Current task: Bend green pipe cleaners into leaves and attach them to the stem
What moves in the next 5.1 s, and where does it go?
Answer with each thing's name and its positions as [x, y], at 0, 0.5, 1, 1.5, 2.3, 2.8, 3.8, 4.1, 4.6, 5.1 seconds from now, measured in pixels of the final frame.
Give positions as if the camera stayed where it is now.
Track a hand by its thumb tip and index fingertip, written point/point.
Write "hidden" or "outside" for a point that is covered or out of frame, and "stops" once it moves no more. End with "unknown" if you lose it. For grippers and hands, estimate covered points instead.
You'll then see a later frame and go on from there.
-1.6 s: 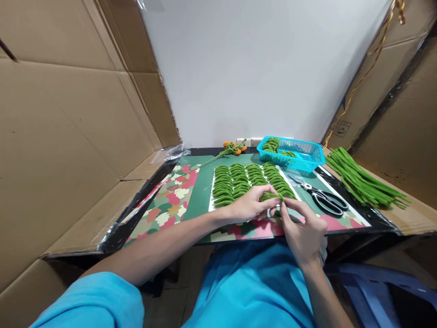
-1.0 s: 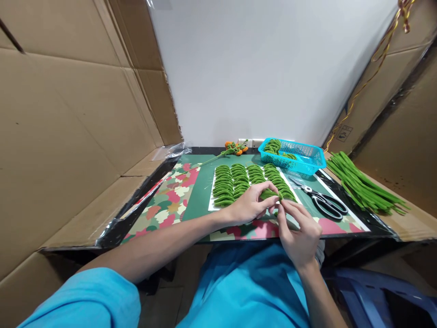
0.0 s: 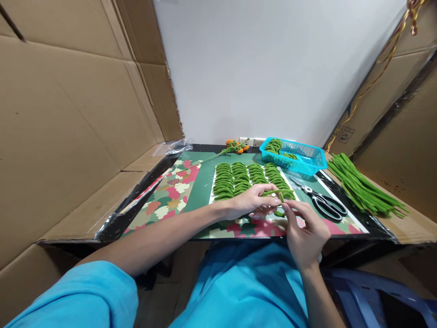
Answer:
left hand: [287, 202]/[279, 201] [291, 206]/[275, 204] [288, 207]/[277, 207] [289, 208]/[275, 207] [290, 211]/[276, 207] [288, 201]/[277, 200] [282, 194]/[277, 192] [283, 194]/[278, 193] [281, 200]/[281, 199] [285, 199]/[279, 198]
right hand: [285, 206]/[283, 204] [283, 206]/[281, 204] [285, 206]/[280, 201] [287, 207]/[281, 206] [283, 205]/[282, 205] [292, 197]/[292, 188] [281, 200]/[276, 198] [280, 201]/[276, 200] [284, 199]/[278, 208] [284, 198]/[283, 205]

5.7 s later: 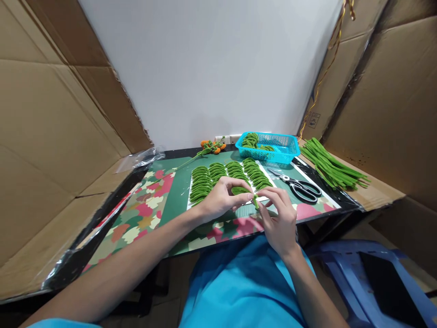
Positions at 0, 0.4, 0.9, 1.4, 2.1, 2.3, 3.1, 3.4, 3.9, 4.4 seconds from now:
green pipe cleaner leaf: [251, 197] [251, 198] [250, 196] [248, 187] [246, 188] [246, 189] [248, 190] [255, 195] [250, 186] [250, 188]
left hand: [259, 197]/[253, 198] [260, 198]/[254, 198] [257, 200]/[253, 200] [256, 188]/[251, 190] [253, 187]/[246, 195] [253, 188]/[246, 197] [256, 188]/[250, 193] [254, 201]/[251, 202] [252, 181]/[248, 198] [250, 194]/[247, 203]
right hand: [259, 200]/[255, 196] [260, 203]/[254, 195] [257, 203]/[252, 202] [253, 186]/[259, 205] [259, 194]/[249, 187] [259, 195]/[249, 192] [252, 187]/[263, 201] [254, 191]/[268, 200] [255, 187]/[252, 193] [252, 185]/[263, 199]

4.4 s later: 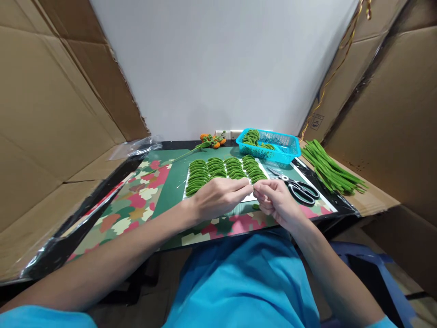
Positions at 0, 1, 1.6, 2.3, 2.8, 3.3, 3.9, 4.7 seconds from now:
green pipe cleaner leaf: [248, 188] [247, 192] [248, 189] [251, 188] [259, 189] [257, 192] [256, 194] [259, 192]
left hand: [248, 194]/[244, 202] [250, 195]/[246, 199] [254, 191]/[249, 199] [257, 188]/[252, 197] [262, 188]/[254, 201] [254, 199]/[249, 206] [260, 198]/[256, 203] [264, 204]/[261, 213]
right hand: [251, 184]/[260, 200] [249, 187]/[256, 203] [251, 186]/[253, 199] [256, 188]/[254, 197] [265, 191]/[260, 198] [257, 188]/[266, 205] [258, 190]/[263, 206] [258, 189]/[254, 189]

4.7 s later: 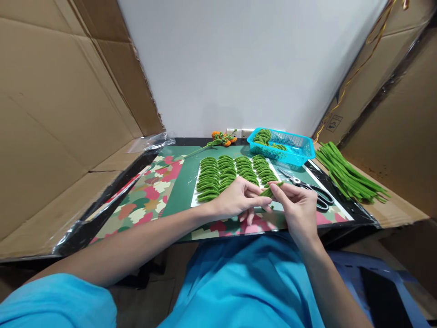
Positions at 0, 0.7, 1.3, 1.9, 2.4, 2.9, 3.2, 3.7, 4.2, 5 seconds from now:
green pipe cleaner leaf: [270, 190] [268, 185] [267, 185] [276, 188] [275, 181] [268, 187] [270, 185] [271, 186] [280, 189] [268, 185]
left hand: [276, 203]/[272, 212] [275, 203]/[267, 214] [273, 201]/[267, 216] [279, 200]/[270, 213] [281, 189]/[273, 206] [278, 201]/[265, 215] [277, 198]/[265, 211] [271, 187]/[267, 206] [270, 184]/[266, 193] [270, 189]/[264, 186]
right hand: [270, 186]/[266, 186] [273, 185]/[270, 179] [272, 186]/[268, 179] [270, 189]/[270, 183] [277, 182]/[272, 176] [270, 183]/[267, 178] [274, 183]/[270, 177] [276, 184]/[275, 178] [290, 188]/[292, 184] [280, 192]/[289, 177]

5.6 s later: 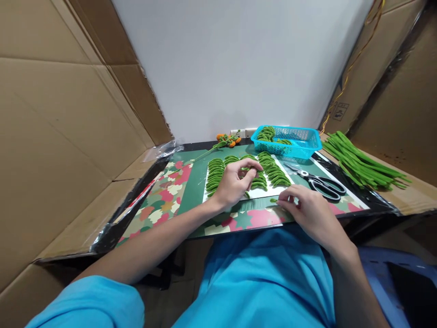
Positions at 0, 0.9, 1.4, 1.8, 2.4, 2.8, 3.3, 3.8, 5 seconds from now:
green pipe cleaner leaf: [251, 171] [275, 189] [273, 188] [272, 187] [271, 187] [272, 184] [276, 190] [272, 188] [260, 186]
left hand: [259, 171]/[263, 173] [272, 192]/[279, 188] [273, 192]/[277, 189] [271, 192]/[274, 190] [273, 190]/[275, 189] [271, 188]/[276, 182] [273, 193]/[278, 191] [276, 189]/[278, 184] [263, 190]/[264, 190]
right hand: [278, 198]/[279, 205] [284, 191]/[280, 193] [281, 192]/[276, 193] [280, 192]/[276, 190] [278, 193]/[274, 193] [278, 190]/[278, 184] [276, 191]/[271, 192] [277, 192]/[273, 199] [268, 190]/[266, 190]

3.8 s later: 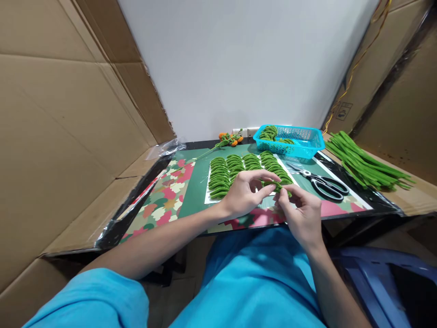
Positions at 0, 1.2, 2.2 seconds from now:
green pipe cleaner leaf: [274, 186] [263, 185] [261, 185]
left hand: [278, 188]/[281, 182] [265, 189]/[266, 189] [262, 184]/[260, 182]
right hand: [280, 190]/[275, 198] [270, 189]/[268, 189] [268, 190]/[267, 194]

